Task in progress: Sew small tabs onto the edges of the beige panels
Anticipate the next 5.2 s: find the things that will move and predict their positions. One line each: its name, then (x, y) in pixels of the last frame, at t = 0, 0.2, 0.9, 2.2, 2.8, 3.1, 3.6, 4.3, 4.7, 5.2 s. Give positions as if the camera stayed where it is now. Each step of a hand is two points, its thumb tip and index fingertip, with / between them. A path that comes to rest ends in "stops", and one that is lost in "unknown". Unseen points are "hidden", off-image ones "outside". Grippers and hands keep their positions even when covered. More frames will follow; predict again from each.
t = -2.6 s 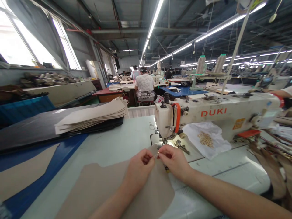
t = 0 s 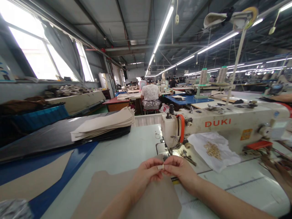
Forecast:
beige fabric panel: (125, 197) (125, 197) (125, 197) (125, 197) (125, 197) (125, 197) (133, 204) stops
small beige tab: (161, 167) (161, 170) (162, 172) (163, 169) (165, 170) (168, 166) (171, 170) (170, 172) stops
small gold metal ring: (163, 167) (163, 170) (162, 172) (163, 170) (165, 171) (165, 167) (168, 170) (167, 172) stops
left hand: (165, 167)/(163, 166) (165, 170)/(162, 170) (160, 174)/(160, 174) (163, 170)/(160, 169) (164, 173)/(162, 170) (159, 168)/(158, 163) (166, 176)/(166, 160) (167, 174)/(170, 172) (167, 175)/(171, 173) (167, 175)/(171, 176)
right hand: (163, 167)/(165, 166) (162, 169)/(165, 169) (163, 177)/(165, 175) (165, 170)/(168, 169) (170, 172)/(169, 174) (171, 166)/(172, 168) (172, 171)/(175, 172) (171, 174)/(172, 174) stops

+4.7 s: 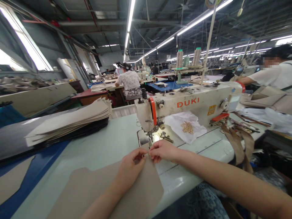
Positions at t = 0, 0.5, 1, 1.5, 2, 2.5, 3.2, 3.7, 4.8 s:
beige fabric panel: (112, 192) (112, 192) (112, 192) (112, 192) (112, 192) (112, 192) (115, 185) (109, 202) (109, 202)
small beige tab: (147, 155) (147, 155) (148, 155) (146, 154) (146, 153) (142, 154) (157, 154) (161, 163) (149, 159)
small gold metal ring: (145, 156) (146, 156) (146, 156) (144, 156) (144, 156) (142, 155) hidden hidden (141, 159)
left hand: (145, 158)/(148, 155) (145, 158)/(149, 157) (147, 156)/(147, 157) (145, 156)/(144, 155) (145, 155)/(144, 154) (143, 155)/(141, 152) (141, 158)/(144, 159) (158, 164)/(158, 165) (137, 158)/(137, 155)
right hand: (150, 155)/(150, 156) (149, 156)/(150, 156) (149, 156)/(150, 155) (147, 154)/(150, 154) (148, 153)/(147, 151) (142, 154)/(143, 155) (158, 152)/(162, 156) (165, 161)/(165, 163) (154, 160)/(153, 164)

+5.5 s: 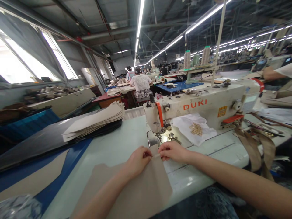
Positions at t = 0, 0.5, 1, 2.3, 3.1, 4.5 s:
beige fabric panel: (125, 189) (125, 190) (127, 182) stops
left hand: (149, 158)/(152, 158) (149, 162)/(152, 162) (151, 158)/(151, 157) (152, 156)/(151, 151) (152, 158)/(150, 154) (152, 153)/(151, 148)
right hand: (158, 155)/(159, 154) (159, 155)/(159, 154) (156, 154)/(158, 153) (153, 150)/(155, 151) (154, 153)/(155, 154) (157, 152)/(157, 153)

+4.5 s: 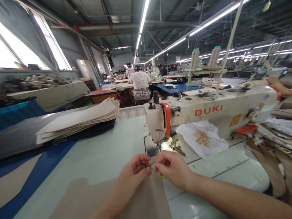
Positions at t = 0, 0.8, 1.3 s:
left hand: (152, 169)/(151, 162) (151, 168)/(152, 170) (153, 171)/(155, 172)

